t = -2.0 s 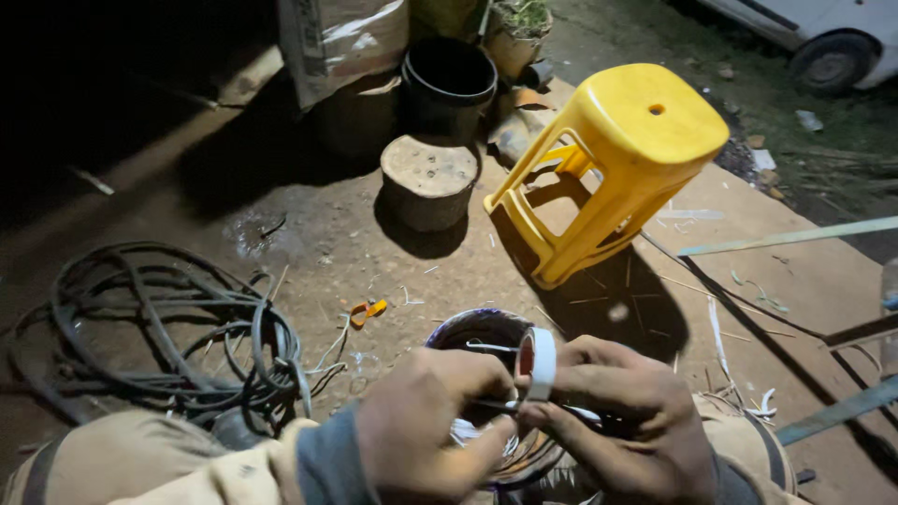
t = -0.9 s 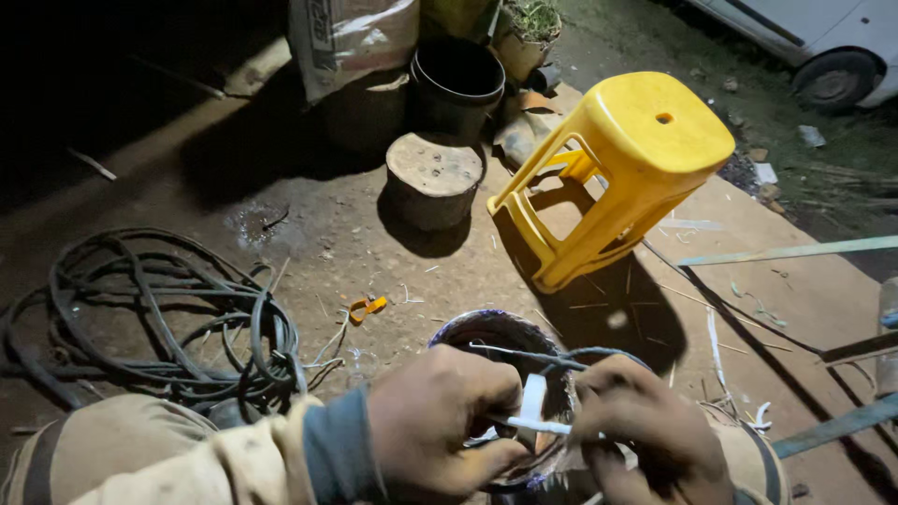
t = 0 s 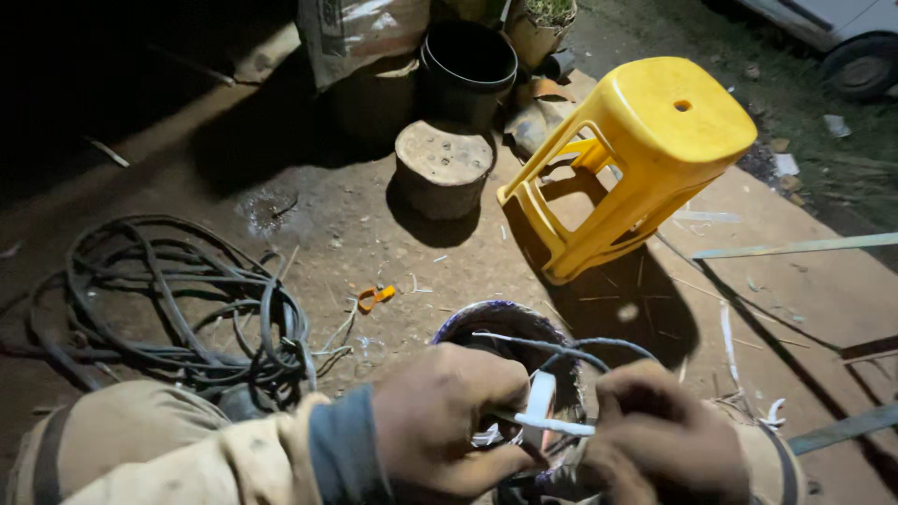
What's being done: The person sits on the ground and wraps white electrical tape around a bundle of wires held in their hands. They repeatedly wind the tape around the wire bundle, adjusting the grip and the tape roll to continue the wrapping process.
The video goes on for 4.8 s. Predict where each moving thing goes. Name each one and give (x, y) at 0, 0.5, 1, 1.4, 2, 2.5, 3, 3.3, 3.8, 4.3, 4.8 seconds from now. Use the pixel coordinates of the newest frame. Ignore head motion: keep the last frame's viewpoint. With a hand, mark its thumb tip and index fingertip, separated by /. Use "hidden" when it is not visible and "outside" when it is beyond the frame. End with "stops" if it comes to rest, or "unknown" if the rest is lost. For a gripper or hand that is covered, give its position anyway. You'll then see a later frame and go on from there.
white electrical tape roll: (542, 415) (520, 488) (557, 361) (539, 471) (525, 453) (548, 381) (551, 460) (553, 376) (550, 400) (505, 446) (553, 360)
left hand: (530, 470)/(515, 427) (515, 436)/(502, 436) (518, 444)/(549, 403) (525, 480)/(515, 445) (516, 410)/(528, 446) (539, 457)/(539, 422) (534, 483)/(526, 431) (544, 444)/(551, 404) (532, 471)/(523, 427) (535, 414)/(522, 418) (574, 412)/(583, 379)
right hand: (584, 470)/(576, 411) (564, 469)/(563, 403) (573, 438)/(563, 402) (583, 472)/(588, 420) (559, 474)/(565, 402) (581, 458)/(579, 416) (587, 473)/(592, 440) (575, 450)/(574, 415) (618, 441)/(622, 405) (564, 447)/(550, 412) (563, 420)/(567, 378)

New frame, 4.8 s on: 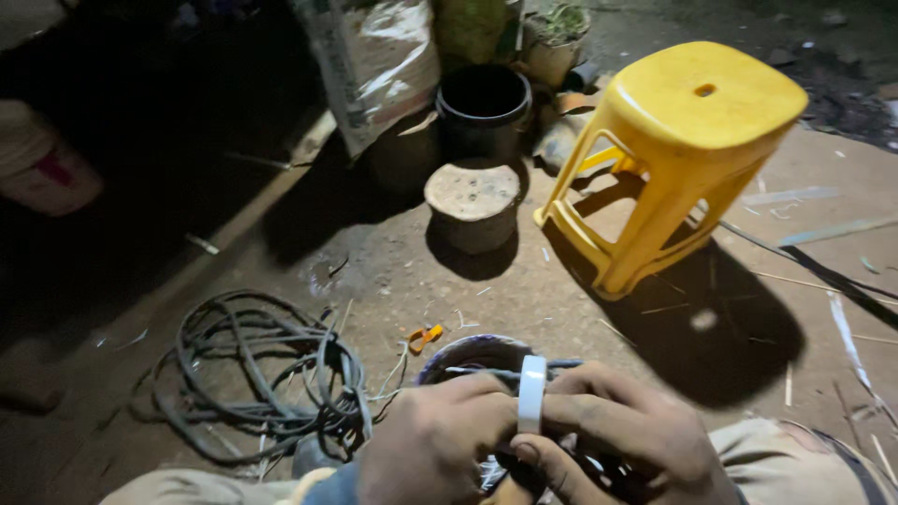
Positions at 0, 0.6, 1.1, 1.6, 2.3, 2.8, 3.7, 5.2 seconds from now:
white electrical tape roll: (532, 394) (529, 404) (501, 484) (499, 483) (495, 503) (535, 403) (543, 402) (551, 502)
bundle of colored wires: (528, 443) (528, 455) (524, 445) (553, 454) (543, 457) (528, 453) (560, 452) (555, 479)
left hand: (516, 451)/(522, 416) (517, 454)/(503, 423) (484, 494)/(469, 445) (519, 436)/(513, 447) (513, 453)/(498, 463) (546, 479)/(520, 431) (536, 466)/(534, 411) outside/(524, 467)
right hand: (547, 457)/(547, 412) (568, 478)/(569, 433) outside/(565, 457) (558, 499)/(562, 449) (579, 496)/(565, 457) (549, 476)/(572, 448) (553, 478)/(562, 418) outside/(600, 452)

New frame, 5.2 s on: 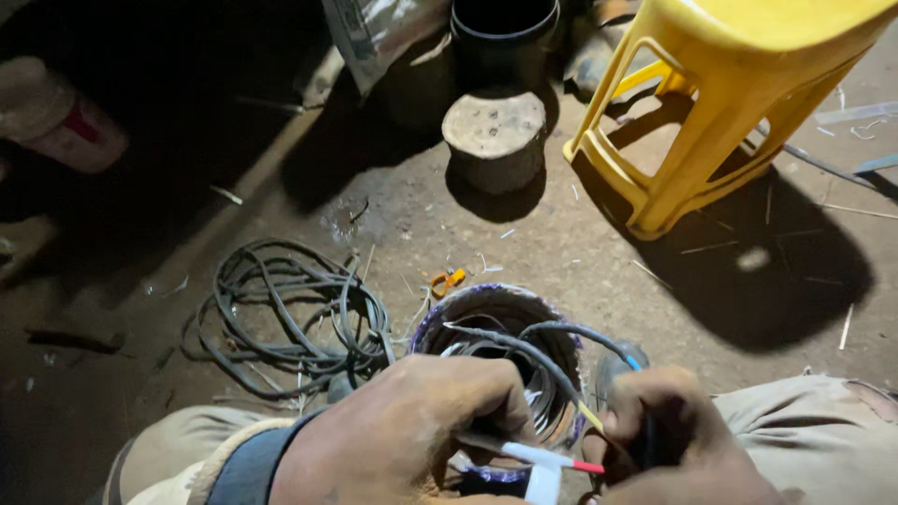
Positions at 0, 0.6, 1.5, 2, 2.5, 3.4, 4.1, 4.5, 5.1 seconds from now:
white electrical tape roll: (542, 487) (560, 396) (551, 414) (512, 397) (545, 482) (547, 468) (569, 428) (581, 483) (536, 410)
bundle of colored wires: (558, 449) (541, 448) (558, 423) (562, 469) (553, 423) (553, 423) (572, 435) (555, 413) (541, 420)
left hand: (528, 501)/(516, 445) (562, 458)/(529, 435) (528, 424)/(514, 434) (530, 454)/(538, 418) (517, 461)/(487, 452) (502, 459)/(478, 441) (524, 404)/(532, 379) outside/(572, 443) (501, 422)/(505, 350)
right hand: (592, 491)/(615, 418) (569, 488)/(574, 436) (550, 455)/(554, 414) (550, 472)/(554, 416) (554, 469)/(557, 416) (549, 452)/(555, 430) (551, 448)/(570, 380) (545, 458)/(543, 429) (539, 472)/(538, 446)

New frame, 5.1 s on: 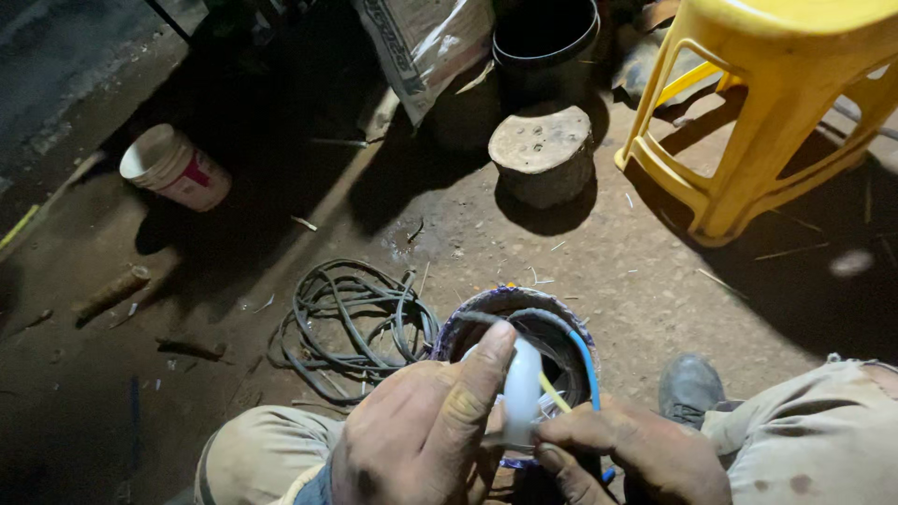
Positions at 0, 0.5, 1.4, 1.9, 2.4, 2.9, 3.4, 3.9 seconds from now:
white electrical tape roll: (519, 393) (533, 452) (532, 454) (527, 436) (523, 419) (519, 412) (488, 387) (502, 380)
bundle of colored wires: (557, 418) (576, 424) (587, 421) (560, 418) (563, 428) (619, 418) (548, 397) (558, 403)
left hand: (495, 405)/(486, 338) (497, 477)/(527, 379) (504, 456)/(510, 374) (518, 487)/(557, 446) (480, 424)/(477, 351) (520, 480)/(520, 376) (518, 464)/(512, 366) (483, 440)/(490, 391)
right hand: (555, 468)/(552, 442) (568, 480)/(555, 452) (566, 496)/(540, 449) (556, 456)/(548, 428) (547, 477)/(538, 440) (620, 440)/(632, 387) (586, 452)/(558, 399) (588, 476)/(562, 419)

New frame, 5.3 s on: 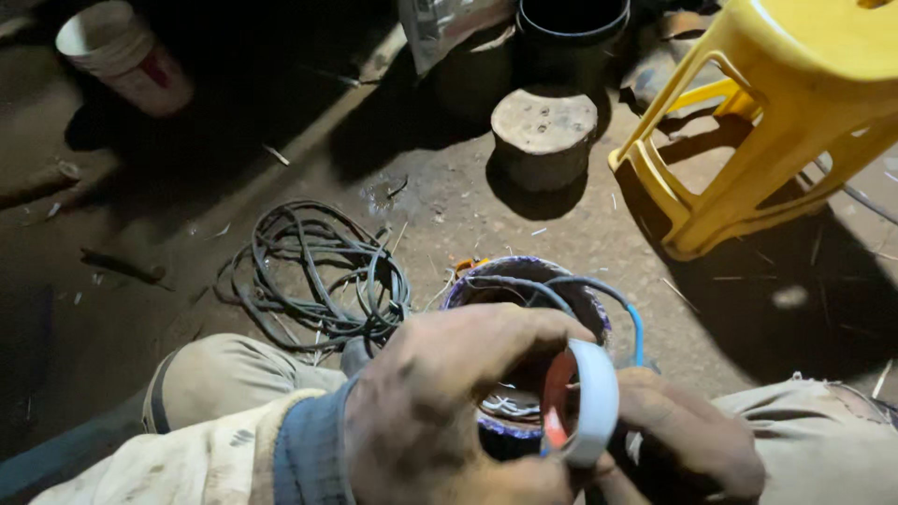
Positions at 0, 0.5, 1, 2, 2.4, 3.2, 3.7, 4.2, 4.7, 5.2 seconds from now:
white electrical tape roll: (579, 403) (563, 402) (543, 490) (561, 417) (567, 393) (549, 386) (539, 384) (528, 380) (499, 349) (540, 384)
bundle of colored wires: (615, 393) (588, 403) (569, 399) (555, 384) (583, 391) (570, 391) (544, 376) (565, 397) (530, 389) (570, 402)
left hand: (525, 465)/(555, 371) (522, 379)/(526, 307) (524, 482)/(571, 441) (487, 470)/(535, 442) (514, 402)/(539, 326) (499, 383)/(523, 309) (455, 456)/(498, 430) (533, 443)/(551, 316) (472, 410)/(487, 366) (499, 448)/(527, 335)
right hand: (576, 418)/(560, 387) (571, 447)/(570, 403) (558, 455)/(555, 417) (558, 416)/(564, 398) (583, 424)/(578, 379) (567, 430)/(575, 394) (547, 412)/(547, 387) (545, 423)/(547, 386) (550, 424)/(550, 396) (557, 419)/(562, 385)

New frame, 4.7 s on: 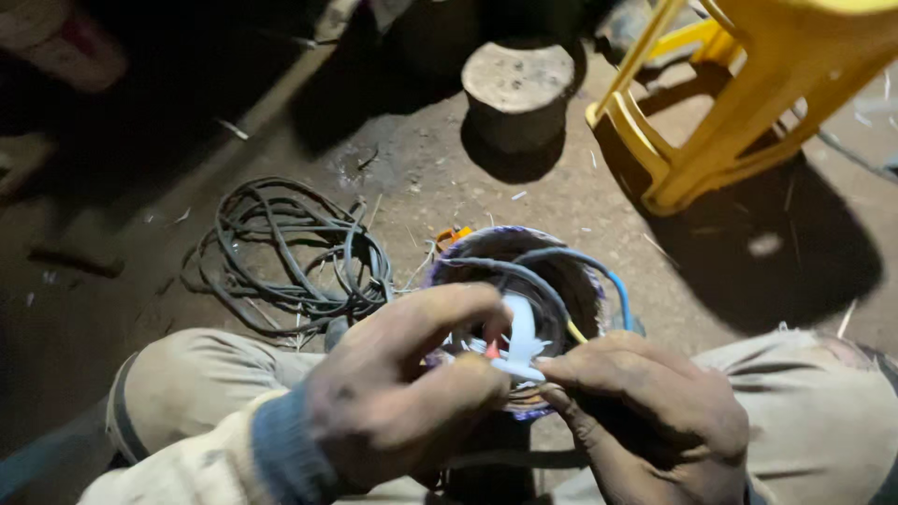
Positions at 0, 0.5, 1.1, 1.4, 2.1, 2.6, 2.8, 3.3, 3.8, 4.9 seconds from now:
white electrical tape roll: (512, 331) (568, 375) (566, 350) (562, 401) (539, 353) (528, 370) (559, 331) (554, 333) (549, 336) (524, 287)
bundle of colored wires: (540, 365) (587, 378) (571, 360) (592, 364) (575, 373) (559, 351) (571, 353) (560, 344) (592, 357) (578, 339)
left hand: (484, 399)/(502, 353) (523, 447)/(551, 321) (503, 354)/(529, 277) (536, 454)/(559, 352) (568, 435)/(550, 288) (494, 435)/(525, 377) (522, 322)/(517, 243) (532, 438)/(566, 394) (535, 405)/(532, 275) (518, 299)/(514, 233)
right hand: (563, 399)/(564, 372) (573, 396)/(578, 361) (575, 406)/(575, 371) (564, 408)/(559, 370) (559, 409)/(559, 375) (573, 371)/(572, 346) (580, 390)/(581, 361) (579, 388)/(577, 362) (580, 405)/(574, 347) (639, 408)/(588, 332)

